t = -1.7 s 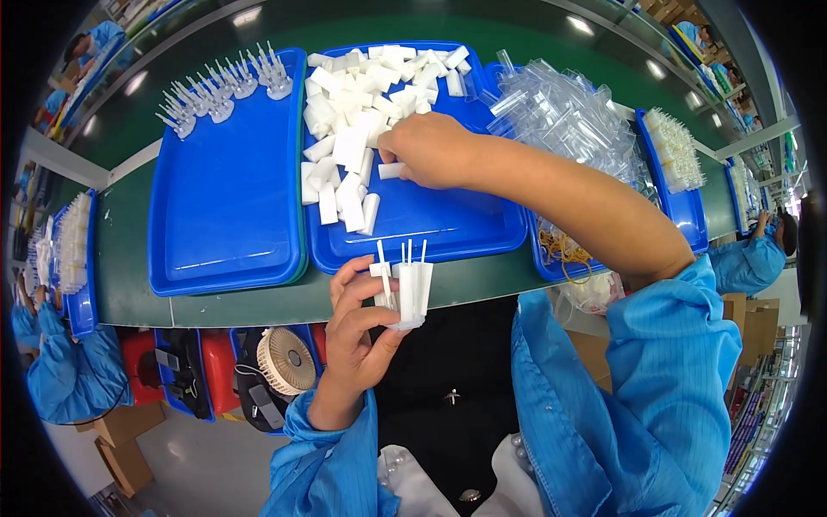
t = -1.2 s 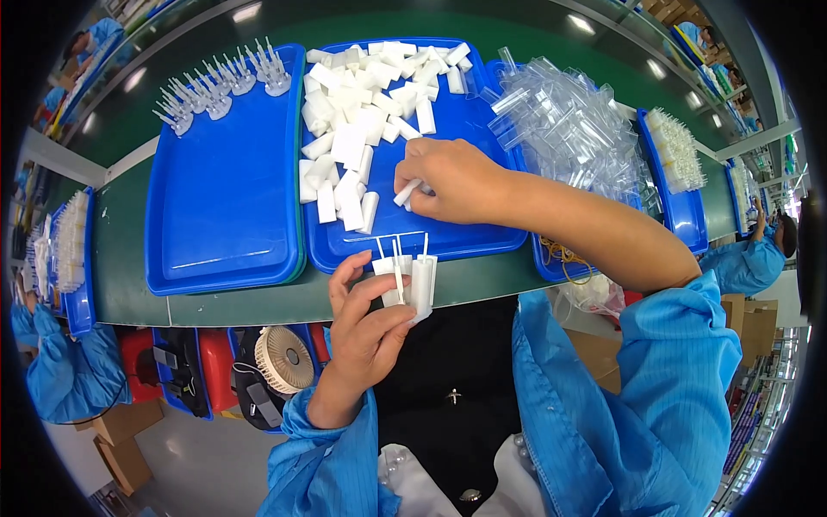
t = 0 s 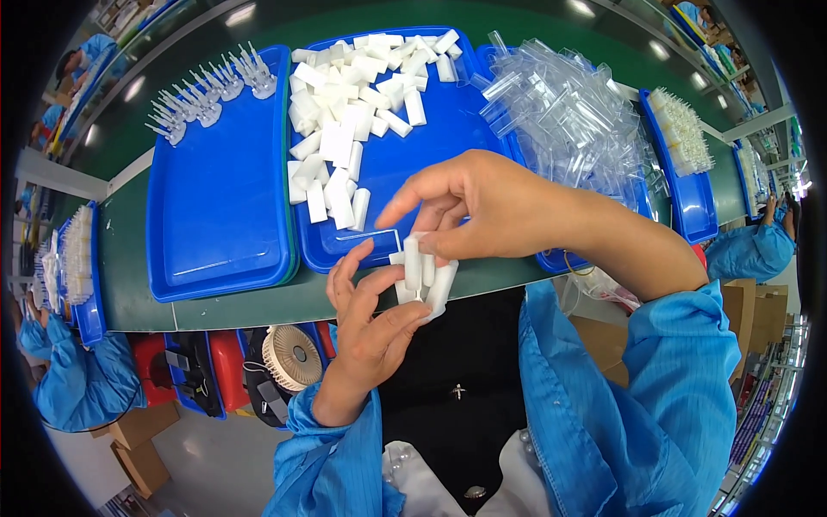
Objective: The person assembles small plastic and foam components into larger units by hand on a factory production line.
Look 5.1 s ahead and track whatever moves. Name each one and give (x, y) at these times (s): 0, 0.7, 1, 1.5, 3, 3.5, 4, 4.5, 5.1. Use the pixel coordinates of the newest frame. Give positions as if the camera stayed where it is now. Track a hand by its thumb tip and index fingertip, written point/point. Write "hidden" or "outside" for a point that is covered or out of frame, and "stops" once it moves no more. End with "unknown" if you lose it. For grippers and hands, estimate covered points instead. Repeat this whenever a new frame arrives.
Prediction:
pronged plastic holder with white foam pieces: (424, 287) (446, 290) (451, 289) (476, 286) (529, 260) (512, 254) (507, 255) (513, 262) (511, 266)
white foam piece: (412, 264) (431, 284) hidden hidden hidden hidden hidden hidden hidden
clear plastic sleeve: hidden hidden hidden hidden hidden (595, 233) (562, 244) (559, 251) (562, 253)
left hand: (422, 314)/(420, 307) (439, 320)/(444, 315) (449, 326)/(440, 266) (472, 319)/(472, 268) (534, 280)/(528, 251) (520, 277)/(520, 252) (522, 276)/(515, 250) (523, 272)/(516, 258) (521, 269)/(514, 264)
right hand: (434, 249)/(404, 239) (446, 271)/(441, 268) (457, 267)/(447, 258) (496, 307)/(492, 279) (617, 214)/(629, 188) (586, 230)/(591, 205) (551, 256)/(547, 206) (549, 262)/(547, 223) (556, 268)/(553, 223)

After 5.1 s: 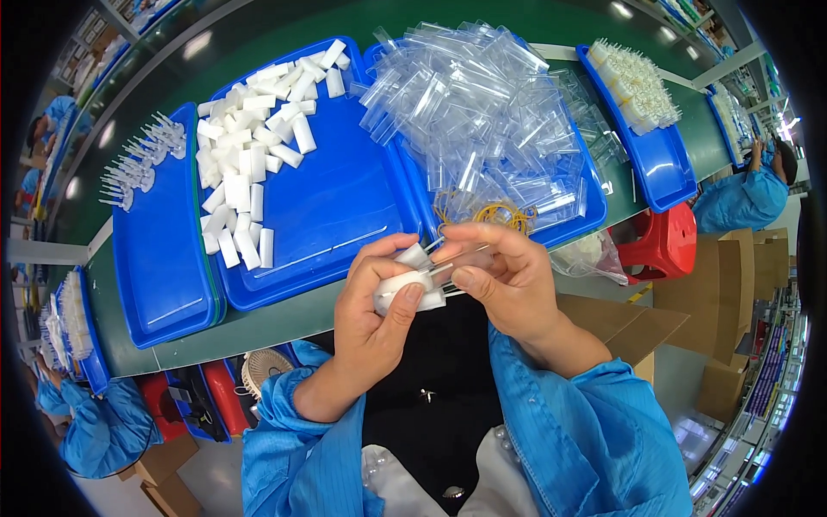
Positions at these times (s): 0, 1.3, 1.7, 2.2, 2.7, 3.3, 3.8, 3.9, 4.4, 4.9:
pronged plastic holder with white foam pieces: (407, 283) (408, 293) (415, 305) (430, 303) (427, 285) (425, 281) (421, 281) (419, 281) (410, 283) (410, 280)
clear plastic sleeve: (459, 262) (411, 296) hidden hidden hidden hidden hidden hidden hidden hidden
clear plastic sleeve: hidden hidden hidden hidden hidden (508, 194) (507, 220) (507, 231) (483, 247) (460, 256)
left hand: (416, 285)/(414, 279) (443, 326)/(380, 241) (427, 359)/(379, 256) (435, 324)/(429, 290) (429, 297)/(416, 277) (433, 299)/(425, 276) (432, 298)/(421, 275) stops
right hand: (453, 281)/(444, 230) (442, 292)/(441, 278) (443, 342)/(442, 336) (479, 298)/(486, 286) (499, 199)/(498, 167) (508, 207)/(497, 173) (510, 219)/(502, 200) (495, 235)/(488, 214) (483, 237)/(471, 206) (458, 250)/(449, 212)

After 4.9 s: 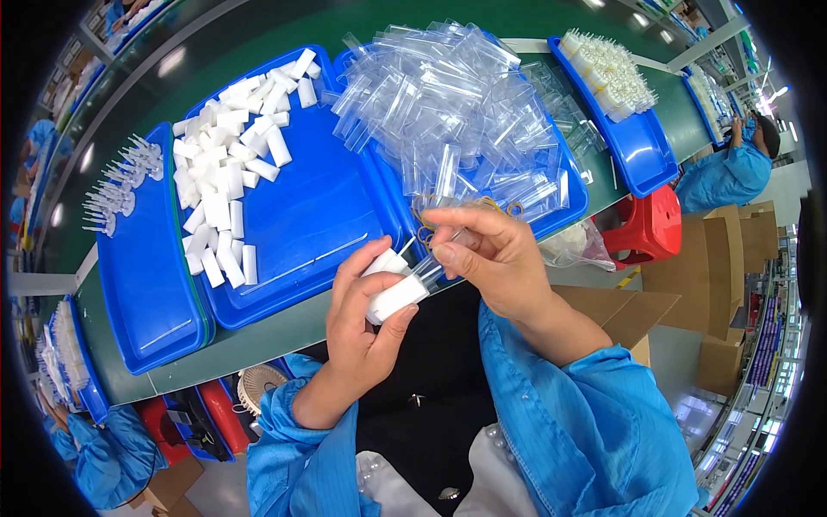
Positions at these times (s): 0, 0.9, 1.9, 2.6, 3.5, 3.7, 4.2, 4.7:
pronged plastic holder with white foam pieces: (394, 287) (383, 287) (390, 306) (403, 303) (402, 292) (401, 287) (399, 286) (390, 284)
clear plastic sleeve: (442, 258) (408, 279) (399, 319) hidden hidden hidden hidden hidden
clear plastic sleeve: hidden hidden hidden hidden (455, 203) (476, 219) (449, 251) (436, 263)
left hand: (414, 305)/(401, 279) (388, 292)/(385, 280) (435, 364)/(343, 280) (416, 329)/(402, 277) (414, 309)/(402, 285) (418, 308)/(407, 277) (414, 305)/(406, 280) (406, 301)/(396, 279)
right hand: (440, 253)/(427, 215) (429, 264)/(414, 240) (421, 322)/(417, 292) (430, 340)/(431, 326) (464, 211)/(462, 190) (466, 216)/(476, 179) (438, 262)/(441, 223) (434, 265)/(424, 232)

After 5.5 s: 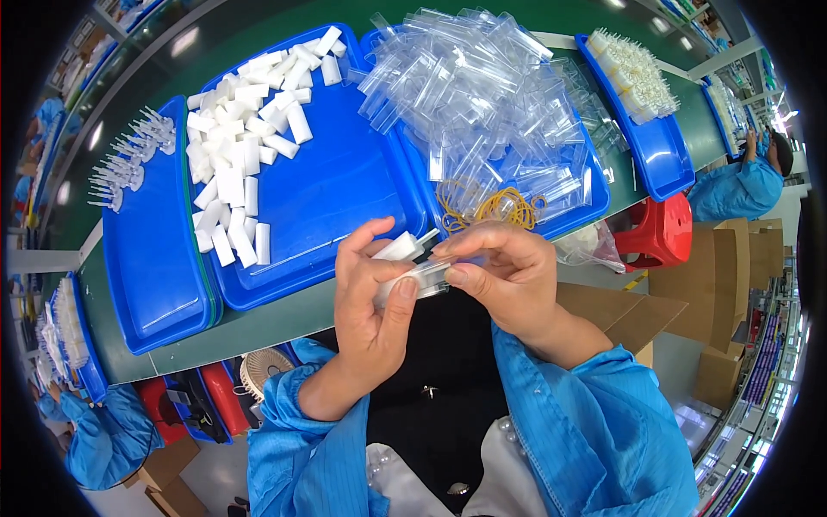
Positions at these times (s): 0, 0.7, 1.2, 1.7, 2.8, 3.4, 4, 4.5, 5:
pronged plastic holder with white foam pieces: (407, 271) (407, 270) (407, 290) (423, 307) (408, 275) (406, 272) (404, 271) stops
clear plastic sleeve: (428, 274) (430, 270) (409, 311) hidden hidden hidden hidden hidden hidden
clear plastic sleeve: hidden hidden hidden hidden (469, 215) (475, 235) (452, 246) (424, 267) (431, 261)
left hand: (413, 282)/(408, 264) (425, 284)/(406, 263) (452, 344)/(370, 258) (437, 327)/(427, 292) (417, 292)/(413, 263) (416, 288)/(412, 262) (420, 286)/(411, 263) (394, 276)/(396, 264) (412, 285)/(396, 261)
right hand: (451, 275)/(448, 247) (451, 279)/(446, 254) (426, 320)/(425, 302) (438, 344)/(437, 333) (493, 218)/(492, 203) (487, 234)/(467, 188) (462, 252)/(449, 220) (449, 269)/(443, 238) (448, 261)/(445, 235)

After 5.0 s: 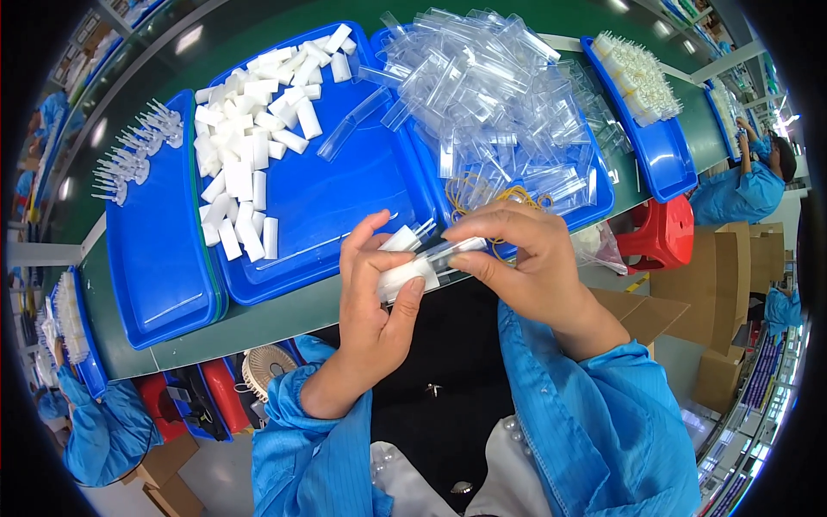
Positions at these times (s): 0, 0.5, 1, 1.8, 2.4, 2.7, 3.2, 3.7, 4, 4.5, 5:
pronged plastic holder with white foam pieces: (407, 268) (404, 282) (417, 283) (448, 289) (437, 281) (429, 275) (423, 276) (415, 273) (415, 274) (413, 273) (419, 269)
clear plastic sleeve: (441, 257) (412, 294) hidden hidden hidden hidden hidden hidden hidden hidden hidden
clear plastic sleeve: hidden hidden hidden hidden (535, 187) (489, 225) (483, 237) (477, 242) (462, 252) (448, 261) (436, 262)
left hand: (421, 281)/(405, 257) (430, 304)/(363, 238) (423, 313)/(414, 256) (452, 303)/(438, 279) (448, 298)/(431, 275) (443, 292)/(422, 270) (440, 293)/(420, 272) (432, 285)/(412, 269) stops
right hand: (458, 257)/(455, 231) (438, 295)/(430, 271) (442, 319)/(445, 309) (533, 195)/(535, 177) (526, 190)/(530, 173) (493, 233)/(494, 206) (496, 233)/(482, 209) (488, 233)/(472, 202) (467, 244)/(454, 215) (466, 251)/(453, 230) (458, 244)/(444, 214)

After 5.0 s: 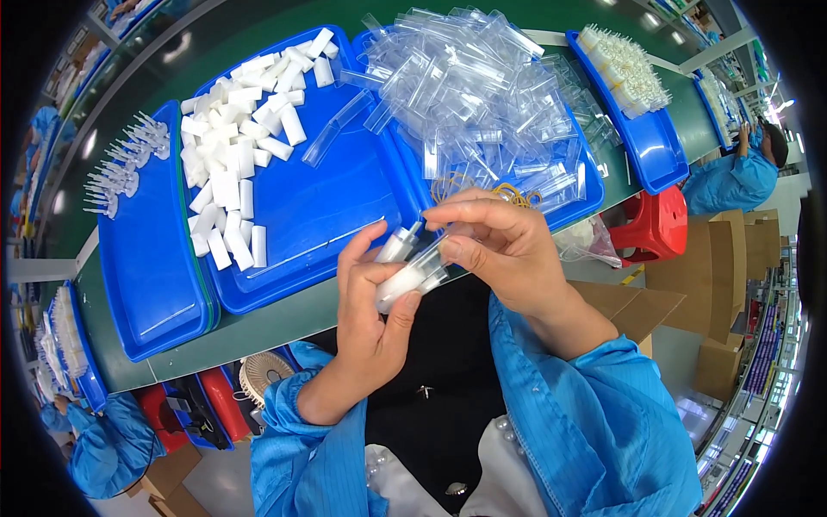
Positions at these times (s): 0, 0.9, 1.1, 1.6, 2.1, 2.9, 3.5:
pronged plastic holder with white foam pieces: (407, 271) (386, 292) (387, 293) (432, 323) (430, 328) (399, 286) (380, 345)
clear plastic sleeve: (424, 265) (393, 311) (396, 312) hidden hidden hidden hidden
yellow rubber band: hidden hidden hidden hidden hidden (462, 220) (482, 283)
left hand: (416, 289)/(401, 268) (376, 398)/(312, 266) (393, 411)/(326, 280) (332, 318)/(363, 222) (452, 352)/(448, 276) (447, 311)/(424, 268) (409, 402)/(424, 321)
right hand: (445, 246)/(430, 216) (419, 314)/(419, 285) (413, 325)/(408, 293) (459, 350)/(445, 310) (441, 377)/(416, 344) (474, 241)/(483, 229) (606, 167)/(575, 233)

